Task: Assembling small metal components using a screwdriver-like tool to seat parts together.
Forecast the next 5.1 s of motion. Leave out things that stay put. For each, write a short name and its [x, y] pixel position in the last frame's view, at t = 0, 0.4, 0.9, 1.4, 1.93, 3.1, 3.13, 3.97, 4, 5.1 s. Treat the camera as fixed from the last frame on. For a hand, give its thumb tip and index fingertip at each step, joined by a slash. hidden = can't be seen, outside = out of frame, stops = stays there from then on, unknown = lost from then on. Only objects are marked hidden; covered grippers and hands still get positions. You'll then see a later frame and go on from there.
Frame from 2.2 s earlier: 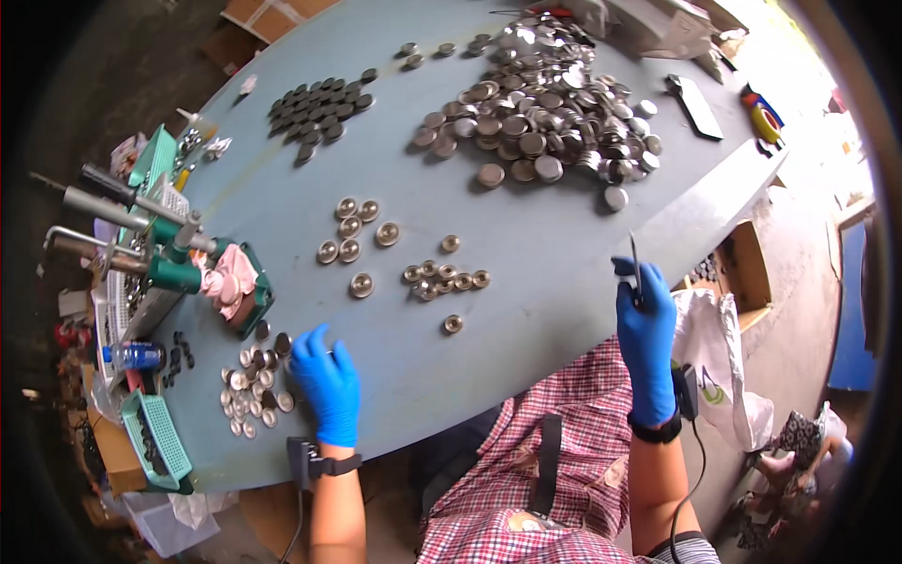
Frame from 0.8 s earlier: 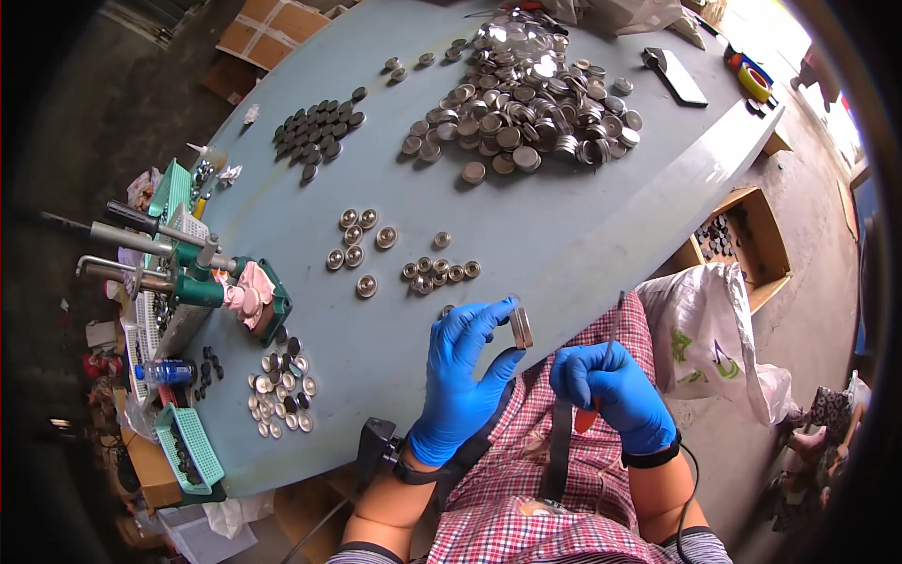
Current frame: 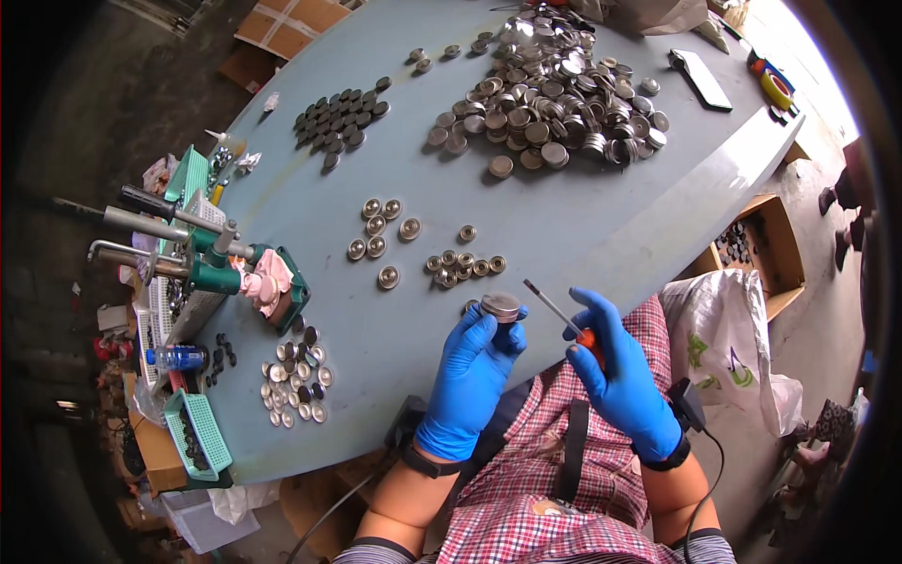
orange-handled screwdriver: [576, 330] [576, 356] [581, 358] [546, 365] [550, 350] [569, 352] [571, 351] [620, 310] [619, 309] [604, 358]
round metal cap assembly: [500, 306] [494, 307] [496, 317] [484, 316] [487, 323] hidden hidden hidden hidden hidden
round metal cap assembly: [500, 166] [500, 166] [500, 166] [500, 166] [500, 166] [500, 166] [500, 166] [529, 208] [530, 220] [514, 332]
left hand: [482, 324]/[506, 301] [497, 323]/[488, 290] [495, 324]/[498, 299] [474, 312]/[490, 303] [465, 310]/[493, 291] [307, 325]/[306, 326] [312, 316]/[313, 315] [524, 223]/[519, 208] [525, 234]/[523, 217] [547, 360]/[533, 299]
right hand: [574, 352]/[578, 299] [607, 395]/[580, 343] [626, 383]/[588, 340] [574, 398]/[551, 352] [557, 384]/[550, 337] [580, 382]/[569, 343] [579, 381]/[569, 341] [631, 343]/[628, 300] [631, 343]/[627, 301] [630, 389]/[609, 352]

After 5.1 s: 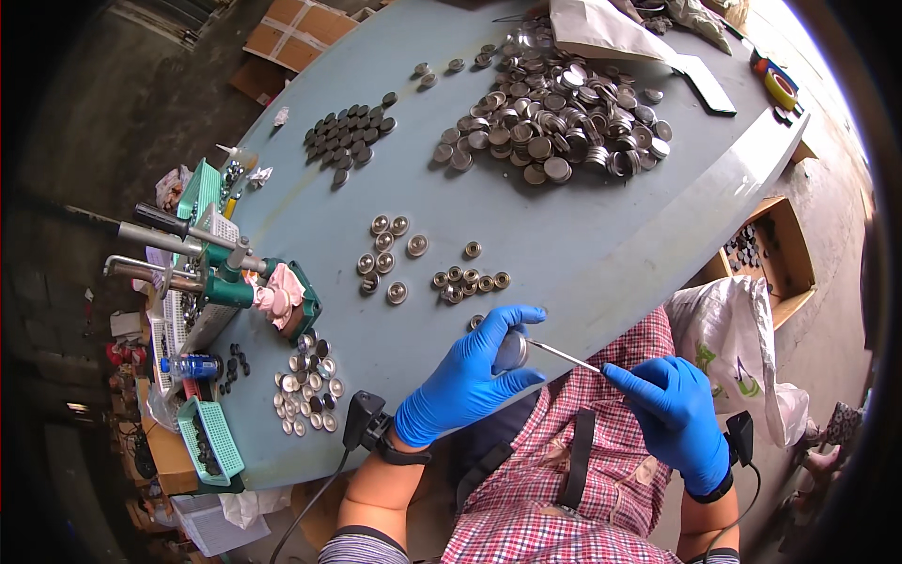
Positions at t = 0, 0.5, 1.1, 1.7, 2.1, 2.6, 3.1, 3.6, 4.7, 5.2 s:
orange-handled screwdriver: [603, 372] [603, 384] [567, 423] [583, 417] [582, 408] [565, 420] [570, 396] [551, 384] [558, 359] [558, 346]
round metal cap assembly: [512, 350] [497, 360] [498, 365] [499, 369] [509, 369] [512, 372] [501, 360] [488, 348] [508, 303] [494, 319]
left hand: [545, 375]/[534, 315] [509, 385]/[541, 351] [531, 376]/[557, 374] [485, 339]/[523, 339] [506, 355]/[522, 350] [514, 381]/[535, 348] [492, 336]/[524, 348] [462, 307]/[498, 297] [484, 294]/[515, 277] [461, 295]/[493, 306]
right hand: [630, 402]/[608, 367] [635, 409]/[609, 376] [613, 444]/[569, 416] [615, 448]/[590, 410] [619, 444]/[587, 402] [579, 452]/[567, 407] [613, 430]/[575, 394] [568, 416]/[551, 384] [567, 395]/[561, 356] [564, 379]/[560, 339]

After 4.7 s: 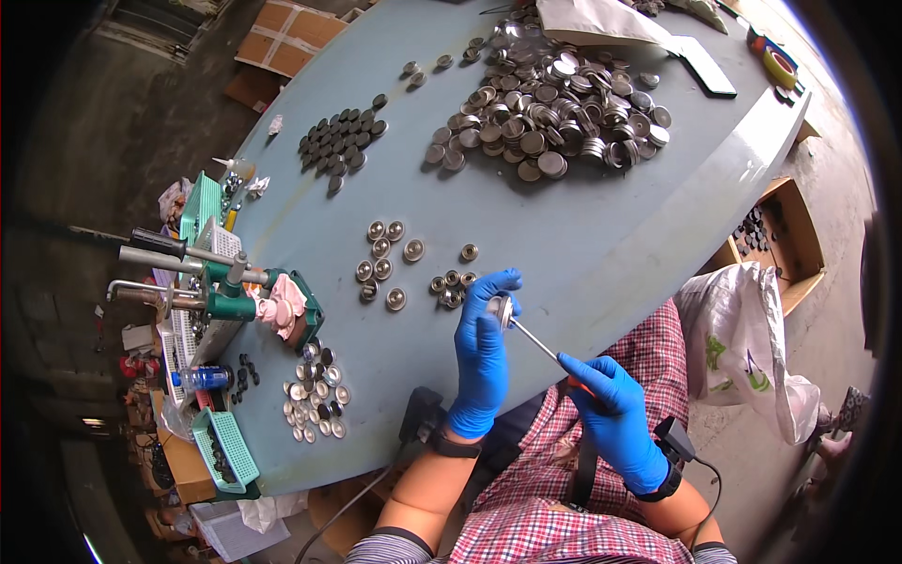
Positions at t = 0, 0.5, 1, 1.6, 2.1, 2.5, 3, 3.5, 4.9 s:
orange-handled screwdriver: [560, 362] [560, 348] [539, 352] [592, 329] [569, 370] [572, 379] [573, 380] [554, 381] [543, 377]
round metal cap assembly: [452, 159] [452, 159] [452, 159] [471, 185] [474, 334] [469, 345] [476, 348] [470, 346] [462, 341]
left hand: [478, 301]/[510, 281] [458, 301]/[492, 311] [356, 355]/[344, 340] [474, 194]/[469, 184] [471, 338]/[488, 305] [472, 346]/[489, 319] [478, 348]/[489, 324] [473, 351]/[482, 331] [458, 324]/[477, 320]
right hand: [570, 399]/[562, 361] [567, 382]/[561, 342] [557, 350]/[528, 337] [597, 362]/[591, 317] [607, 401]/[570, 369] [622, 411]/[573, 380] [624, 408]/[576, 377] [592, 414]/[554, 380] [574, 405]/[546, 374]

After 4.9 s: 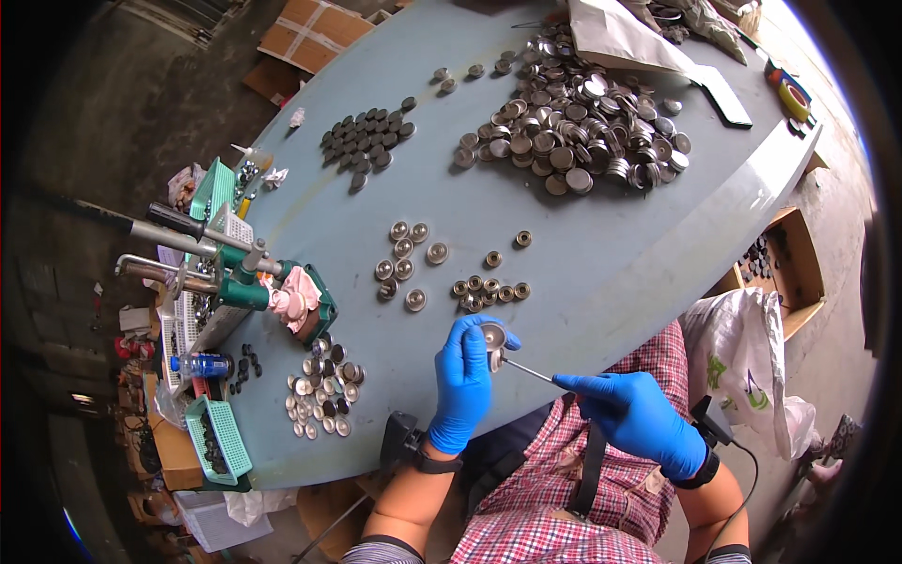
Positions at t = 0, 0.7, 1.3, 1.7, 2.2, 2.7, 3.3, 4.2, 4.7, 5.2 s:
orange-handled screwdriver: [561, 384] [566, 381] [552, 351] [566, 339] [567, 292] [640, 311] [611, 377] [573, 395] [537, 395] [546, 376]
round metal cap assembly: [490, 343] [458, 328] [437, 318] [451, 260] hidden hidden hidden hidden hidden hidden
round metal cap assembly: [578, 180] [578, 180] [578, 180] [578, 180] [578, 180] [579, 184] [520, 331] [498, 343] [486, 329] [485, 328]
left hand: [483, 326]/[499, 324] [518, 322]/[519, 335] [424, 301]/[450, 314] [461, 261]/[455, 254] [410, 337]/[392, 316] [585, 197]/[560, 189] [499, 327]/[522, 310] [488, 339]/[504, 330] [466, 328]/[494, 309] [461, 320]/[489, 307]
right hand: [588, 412]/[564, 380] [574, 404]/[565, 374] [559, 355]/[542, 333] [570, 342]/[557, 324] [572, 298]/[558, 288] [642, 332]/[641, 301] [631, 408]/[617, 373] [601, 422]/[576, 389] [545, 430]/[538, 389] [558, 408]/[549, 369]

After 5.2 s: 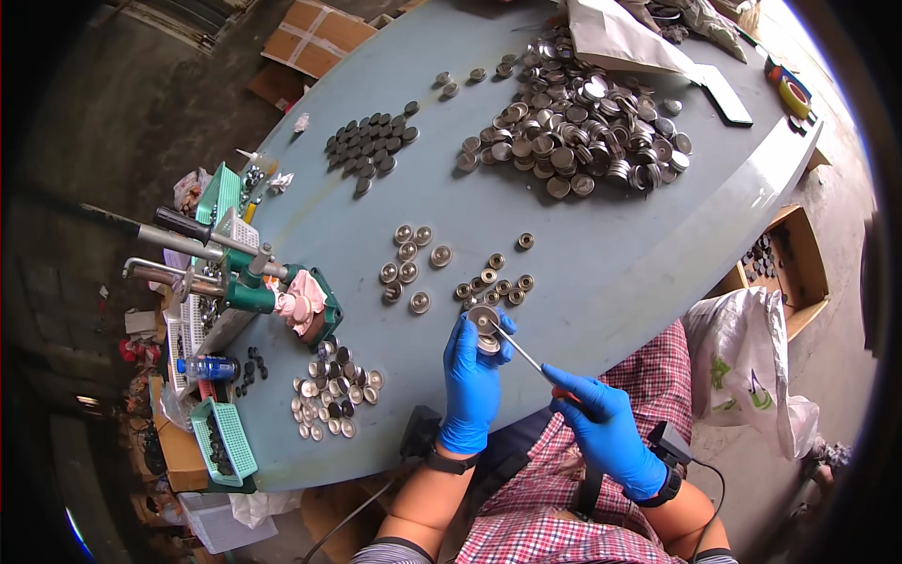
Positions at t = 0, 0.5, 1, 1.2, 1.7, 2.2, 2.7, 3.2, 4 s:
orange-handled screwdriver: [547, 376] [550, 384] [564, 379] [562, 392] [545, 378] [549, 361] [566, 340] [599, 347] [590, 379]
round metal cap assembly: [485, 330] [475, 353] [503, 341] [508, 349] [487, 318] [494, 319] hidden hidden hidden
round metal cap assembly: [558, 186] [558, 186] [558, 186] [558, 186] [558, 186] [558, 186] [558, 186] [557, 186] [509, 314]
left hand: [461, 322]/[489, 309] [456, 318]/[486, 301] [493, 326]/[516, 329] [489, 323]/[522, 347] [467, 303]/[505, 312] [476, 304]/[498, 304] [389, 340]/[384, 333] [557, 200]/[542, 176] [507, 321]/[513, 287]
right hand: [559, 408]/[549, 370] [578, 407]/[550, 380] [582, 405]/[564, 375] [574, 416]/[560, 386] [556, 397]/[544, 369] [560, 368]/[541, 346] [581, 342]/[558, 326] [612, 352]/[589, 337] [605, 414]/[592, 374]

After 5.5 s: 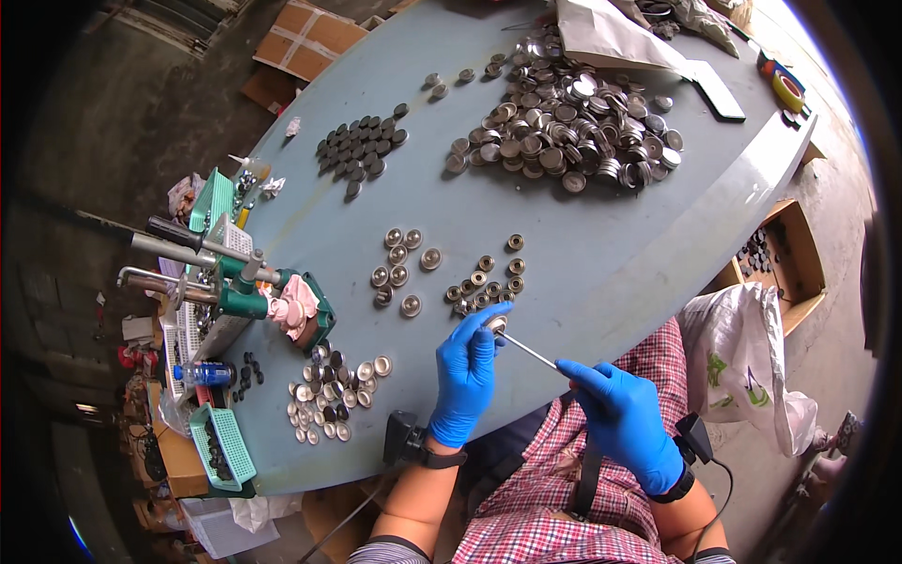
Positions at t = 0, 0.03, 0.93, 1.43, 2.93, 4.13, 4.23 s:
orange-handled screwdriver: [561, 369] [559, 375] [533, 369] [611, 320] [611, 363] [617, 358] [623, 370]
round metal cap assembly: [495, 327] [495, 334] [407, 351] hidden hidden hidden hidden
round metal cap assembly: [574, 180] [574, 180] [574, 180] [574, 180] [507, 354] [536, 363] [533, 363]
left hand: [478, 322]/[503, 306] [477, 326]/[503, 313] [418, 354]/[412, 339] [455, 295]/[449, 275] [482, 340]/[507, 332] [515, 377]/[540, 336] [514, 377]/[536, 337]
right hand: [580, 394]/[566, 363] [578, 396]/[564, 366] [541, 376]/[525, 365] [618, 331]/[605, 313] [591, 389]/[604, 364] [590, 371]/[597, 363] [591, 383]/[599, 372]

